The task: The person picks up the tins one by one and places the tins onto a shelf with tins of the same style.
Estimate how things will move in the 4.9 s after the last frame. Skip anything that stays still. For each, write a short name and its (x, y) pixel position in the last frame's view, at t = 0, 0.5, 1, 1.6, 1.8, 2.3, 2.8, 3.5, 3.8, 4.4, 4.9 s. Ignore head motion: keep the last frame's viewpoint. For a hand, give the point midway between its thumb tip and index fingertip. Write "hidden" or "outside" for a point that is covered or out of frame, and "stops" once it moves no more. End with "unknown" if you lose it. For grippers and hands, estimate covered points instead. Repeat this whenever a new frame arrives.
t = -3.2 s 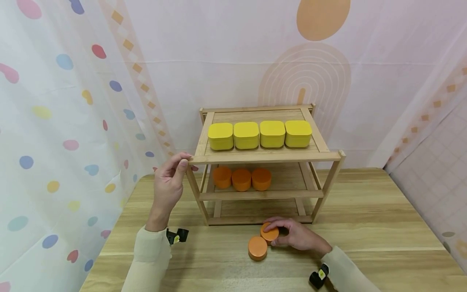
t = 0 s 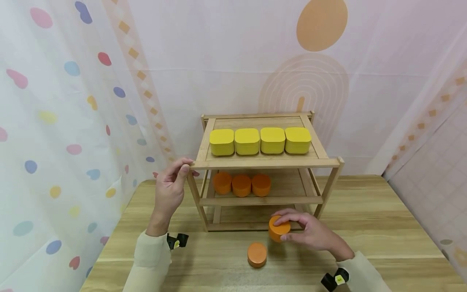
round orange tin: (279, 229) (280, 224) (282, 216) (283, 208) (283, 205) (282, 195) (281, 190) (282, 186) stops
right hand: (267, 230) (267, 226) (270, 220) (271, 211) (271, 208) (270, 197) (269, 193) (268, 190) stops

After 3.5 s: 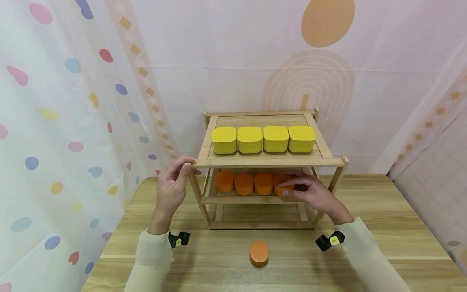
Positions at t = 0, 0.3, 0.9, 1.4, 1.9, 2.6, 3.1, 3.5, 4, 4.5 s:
right hand: (271, 190) (271, 188) (270, 189) (270, 188) (270, 188) (272, 187) (274, 183) (274, 190) (271, 204) (259, 231)

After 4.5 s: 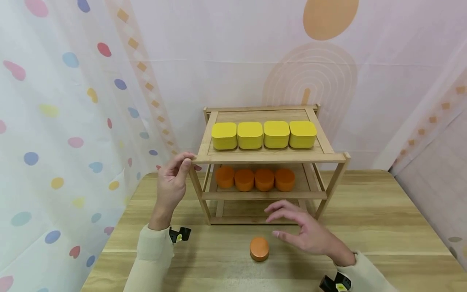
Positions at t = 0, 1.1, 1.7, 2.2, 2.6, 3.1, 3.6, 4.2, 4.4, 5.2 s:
right hand: (259, 227) (250, 239) (247, 248) (246, 248) (247, 251) stops

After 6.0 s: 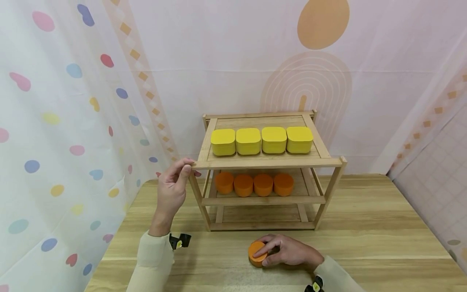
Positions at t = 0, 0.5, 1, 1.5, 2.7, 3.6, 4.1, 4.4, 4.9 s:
round orange tin: (258, 254) (258, 252) (261, 246) (272, 234) (301, 200) (304, 193) (303, 190) (303, 188) (304, 186)
right hand: (248, 257) (247, 255) (251, 250) (263, 239) (288, 206) (286, 196) (286, 194) (286, 193) (285, 189)

